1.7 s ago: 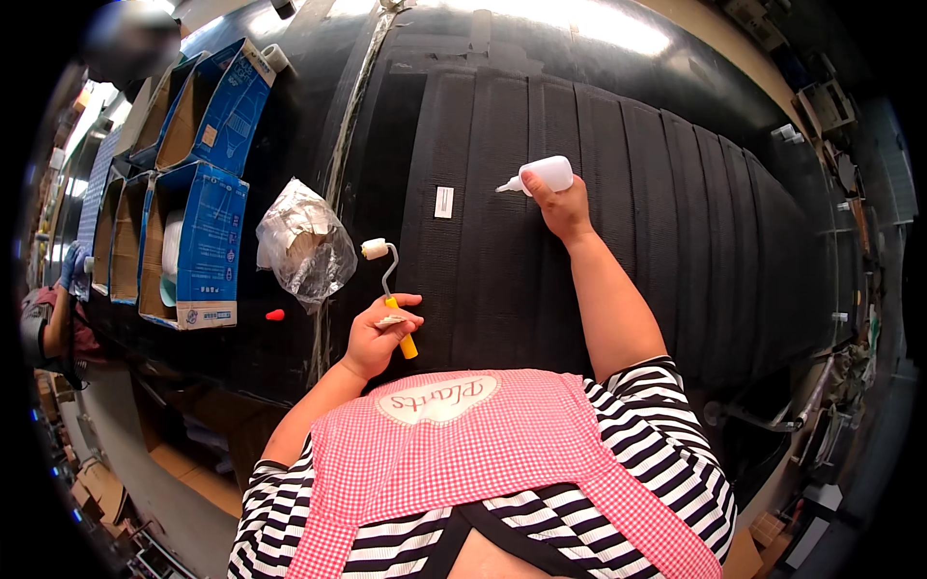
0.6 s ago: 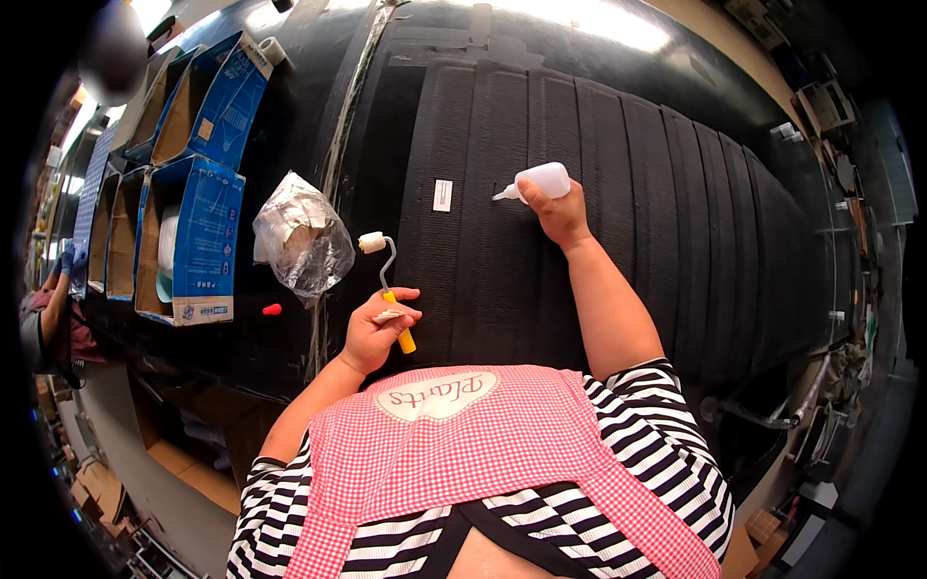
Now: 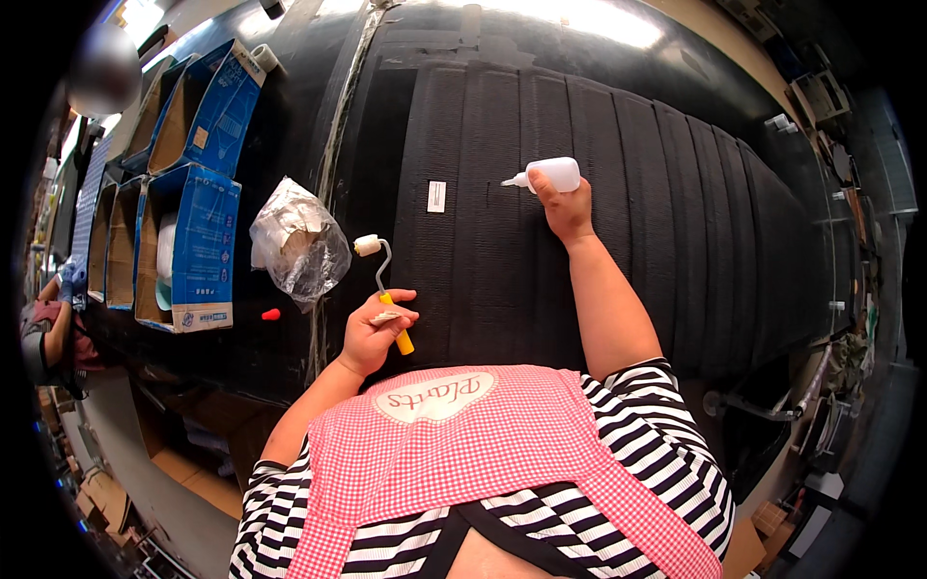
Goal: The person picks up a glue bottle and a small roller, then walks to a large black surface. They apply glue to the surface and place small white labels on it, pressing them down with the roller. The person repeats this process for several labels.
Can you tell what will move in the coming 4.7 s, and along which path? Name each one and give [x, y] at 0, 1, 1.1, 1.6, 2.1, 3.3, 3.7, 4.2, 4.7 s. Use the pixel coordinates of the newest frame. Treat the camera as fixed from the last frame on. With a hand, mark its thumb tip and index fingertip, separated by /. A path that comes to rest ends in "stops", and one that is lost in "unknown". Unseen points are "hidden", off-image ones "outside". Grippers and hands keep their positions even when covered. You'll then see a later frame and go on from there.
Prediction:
white plastic glue bottle: [547, 177] [543, 192] [537, 192] [544, 194] [538, 172] [541, 190] [472, 203] [434, 248] [437, 247]
small roller with yellow handle: [381, 285] [381, 286] [382, 286] [381, 286] [380, 286] [380, 286] [382, 287] [350, 314] [360, 319]
stack of small white labels: [384, 317] [383, 318] [383, 318] [383, 318] [384, 318] [384, 317] [384, 318] [362, 344] [375, 340]
left hand: [409, 322]/[414, 318] [407, 321]/[414, 316] [408, 321]/[413, 317] [408, 323]/[413, 317] [409, 322]/[414, 318] [409, 321]/[413, 317] [408, 322]/[413, 317] [385, 339]/[390, 334] [398, 341]/[403, 332]
right hand: [531, 173]/[533, 174] [524, 192]/[527, 191] [518, 193]/[522, 192] [525, 194]/[530, 193] [518, 171]/[524, 172] [522, 188]/[527, 189] [492, 186]/[465, 210] [447, 227]/[431, 264] [419, 325]/[418, 340]

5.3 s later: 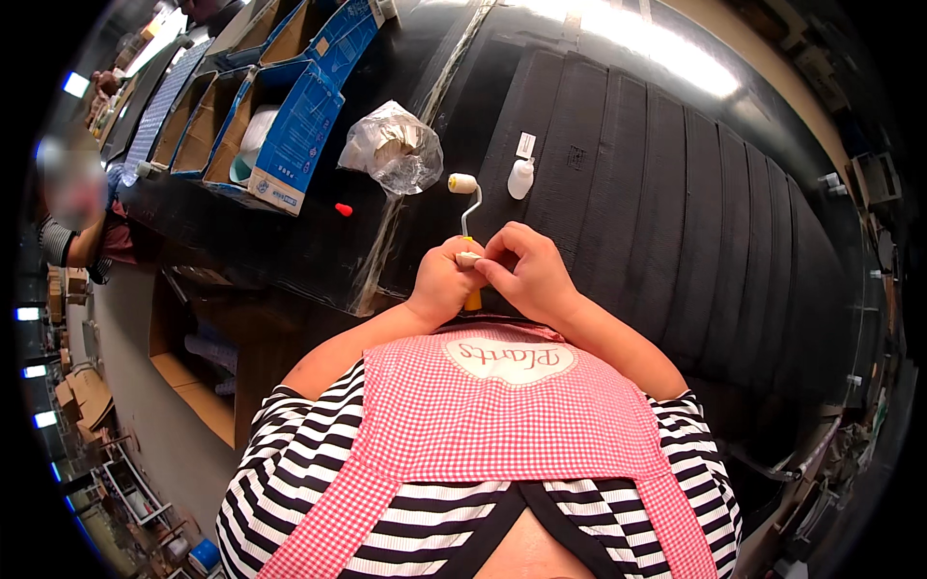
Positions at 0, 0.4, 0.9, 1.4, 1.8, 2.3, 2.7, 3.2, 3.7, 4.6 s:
small roller with yellow handle: [466, 234] [465, 241] [451, 238] [419, 223] [416, 217] [415, 223] [416, 222] [417, 221] [546, 198] [578, 173]
stack of small white labels: [468, 259] [465, 263] [457, 288] [425, 256] [424, 245] [425, 252] [425, 252] [427, 251] [537, 226] [519, 254]
small white label: hidden [491, 260] [499, 292] [538, 272] [574, 197] [570, 165] [571, 163] [573, 161] stops
left hand: [495, 271]/[487, 264] [489, 276]/[488, 270] [479, 294]/[479, 282] [453, 264]/[454, 251] [449, 246]/[448, 239] [450, 252]/[446, 246] [451, 253]/[446, 246] [452, 252]/[448, 245] [561, 244]/[566, 242] [536, 268]/[538, 267]
right hand: [483, 266]/[491, 258] [504, 259]/[505, 257] [512, 273]/[504, 277] [544, 268]/[547, 264] [582, 196]/[586, 199] [577, 162]/[581, 167] [576, 161]/[582, 165] [578, 163]/[580, 159] [533, 260]/[560, 224] [570, 193]/[576, 172]

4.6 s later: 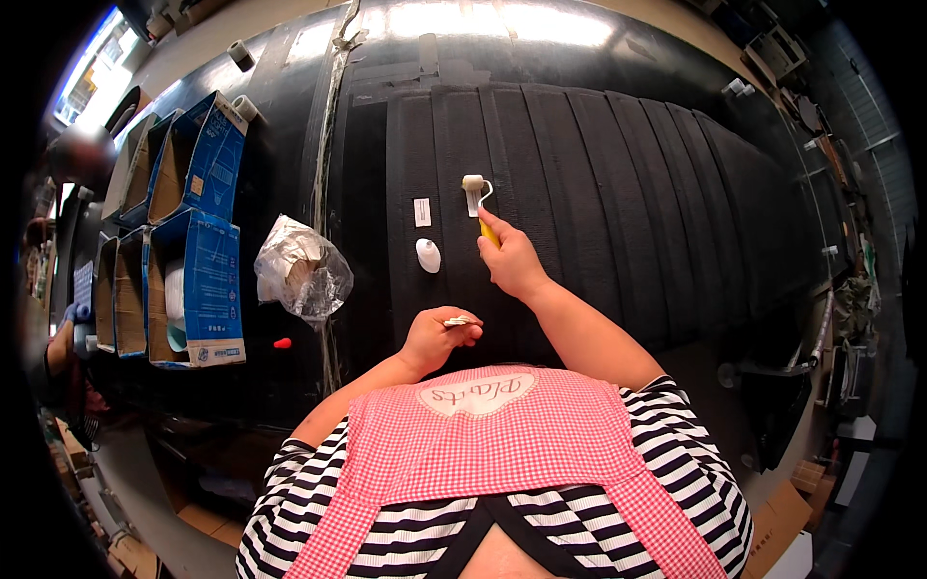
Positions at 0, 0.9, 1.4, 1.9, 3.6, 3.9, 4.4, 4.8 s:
white plastic glue bottle: [427, 256] [427, 256] [427, 256] [427, 256] [458, 230] [568, 198] [569, 183] [559, 172]
small roller with yellow handle: [482, 216] [487, 253] [487, 245] [488, 236] [407, 335] [426, 305] stops
stack of small white labels: [456, 320] [454, 320] [455, 321] [454, 319] [423, 356] [441, 332] stops
left hand: [477, 327]/[479, 325] [476, 327]/[478, 324] [476, 325]/[478, 322] [475, 323]/[477, 321] [439, 351]/[448, 345] [456, 326]/[462, 321] [454, 323]/[460, 317] unknown
right hand: [482, 241]/[480, 215] [488, 286]/[486, 254] [489, 279]/[487, 246] [492, 275]/[491, 238] [461, 247]/[461, 226] [562, 198]/[565, 190] [546, 184]/[548, 190] [538, 173]/[539, 178]

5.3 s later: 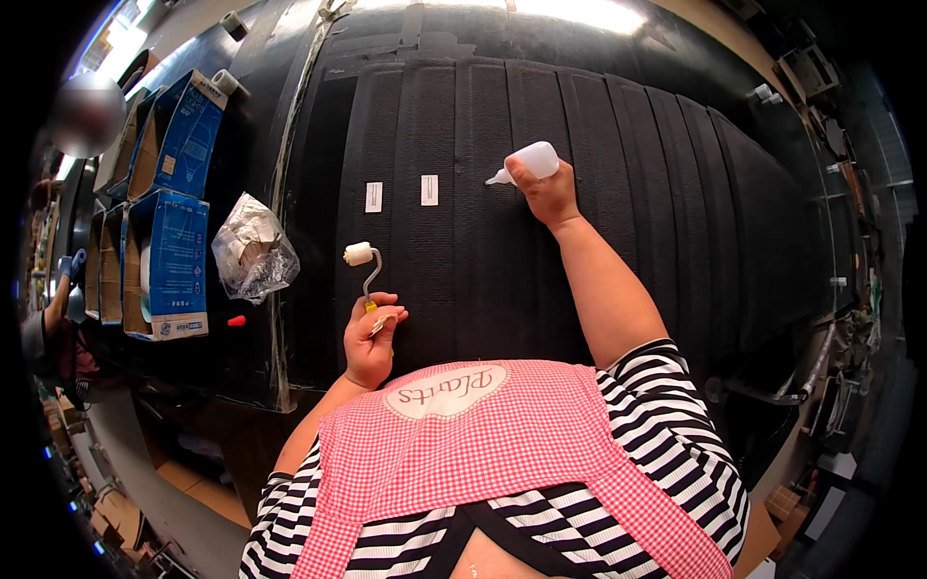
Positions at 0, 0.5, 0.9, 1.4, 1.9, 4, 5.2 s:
white plastic glue bottle: [530, 164] [531, 180] [545, 168] [544, 168] [545, 182] [537, 171] [429, 230]
small roller with yellow handle: [366, 295] [368, 296] [367, 296] [367, 294] hidden hidden [335, 314]
stack of small white labels: [381, 324] [382, 323] [381, 324] [382, 324] hidden hidden [350, 343]
right hand: [508, 162]/[513, 164] [508, 181]/[514, 182] [525, 163]/[527, 167] [523, 165]/[528, 168] [523, 182]/[526, 184] [514, 169]/[521, 171] [443, 211]/[430, 250]

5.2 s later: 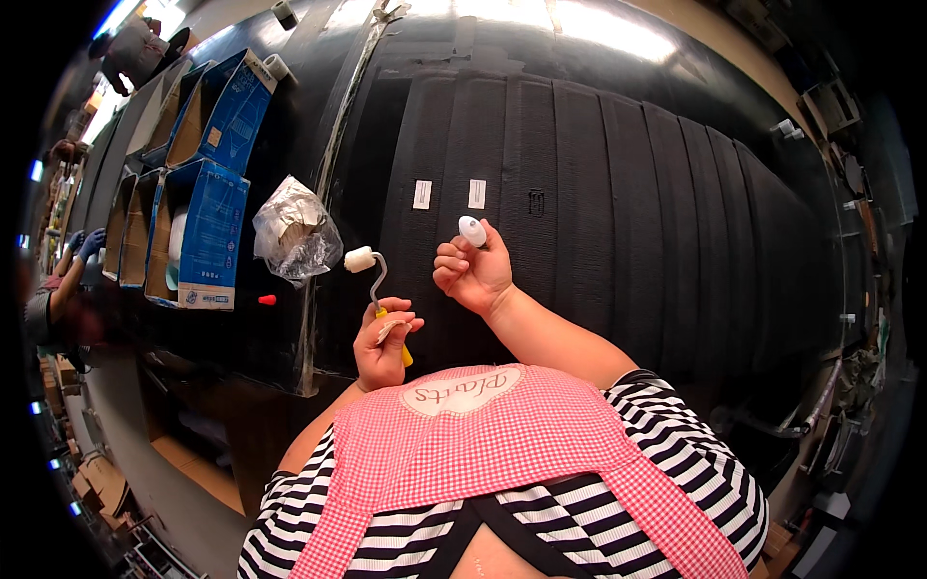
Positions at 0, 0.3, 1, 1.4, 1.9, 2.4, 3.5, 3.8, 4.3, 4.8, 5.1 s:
small roller with yellow handle: [375, 301] [387, 282] [412, 302] [428, 301] [414, 295] [400, 295] [399, 295] [419, 300] [547, 279] [543, 227] [544, 206]
stack of small white labels: [387, 331] [391, 301] [416, 317] [427, 319] [427, 323] [412, 327] [412, 327] [421, 337] [509, 301] [497, 315] [497, 315]
small white label: hidden hidden [441, 298] [448, 307] [506, 287] [532, 209] [532, 204] stops
left hand: [402, 323]/[413, 316] [404, 303]/[418, 295] [441, 322]/[442, 318] [452, 323]/[454, 322] [450, 329]/[448, 321] [435, 327]/[430, 319] [435, 327]/[430, 319] [451, 342]/[450, 332] [529, 311]/[537, 312] [510, 328]/[514, 329] [509, 329]/[514, 330]
right hand: [486, 216]/[472, 251] [491, 231]/[457, 276] [454, 306]/[451, 298] [475, 323]/[464, 313] [516, 280]/[518, 278] [541, 203]/[544, 204] [541, 207]/[539, 193] [549, 263]/[554, 258] [533, 320]/[550, 283] [544, 256]/[545, 227] [548, 232]/[547, 207]

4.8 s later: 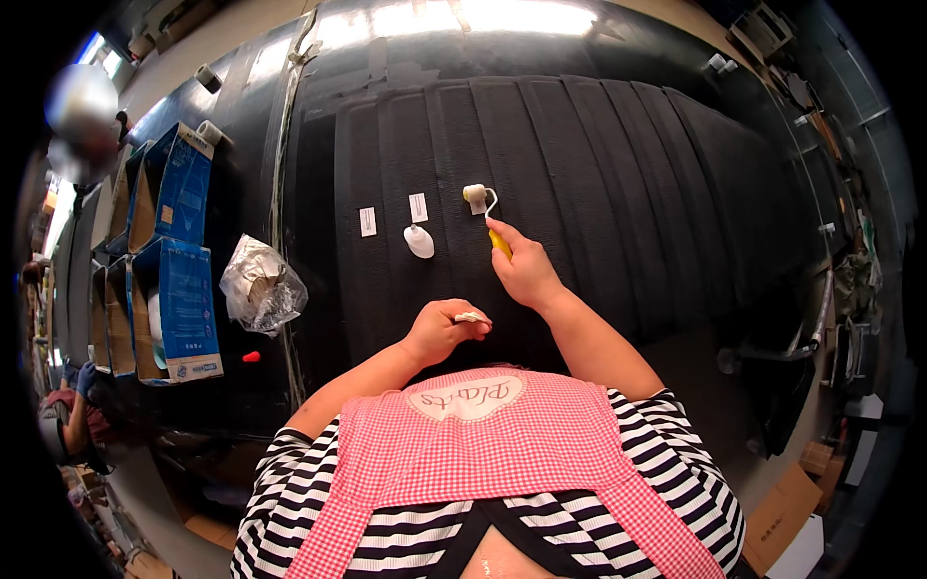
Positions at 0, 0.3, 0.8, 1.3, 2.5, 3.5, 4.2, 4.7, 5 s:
white plastic glue bottle: [419, 242] [419, 242] [419, 242] [419, 242] [419, 242] [435, 233] [548, 172] [561, 164] [561, 163]
small roller with yellow handle: [490, 221] [486, 200] [493, 233] [493, 235] [508, 283] [370, 354] [404, 322] stops
stack of small white labels: [466, 317] [466, 317] [466, 316] [467, 315] [454, 305] [389, 361] [431, 327] [432, 334] [432, 334]
left hand: [482, 326]/[486, 326] [482, 327]/[486, 327] [482, 327]/[486, 326] [482, 325]/[486, 325] [459, 304]/[475, 307] [400, 366]/[411, 362] [440, 329]/[443, 323] stops
right hand: [497, 249]/[492, 221] [495, 225]/[490, 201] [499, 265]/[497, 236] [501, 266]/[497, 238] [505, 322]/[513, 298] [435, 243]/[444, 223] [531, 180]/[539, 172] [541, 164]/[540, 170] [541, 163]/[541, 168]

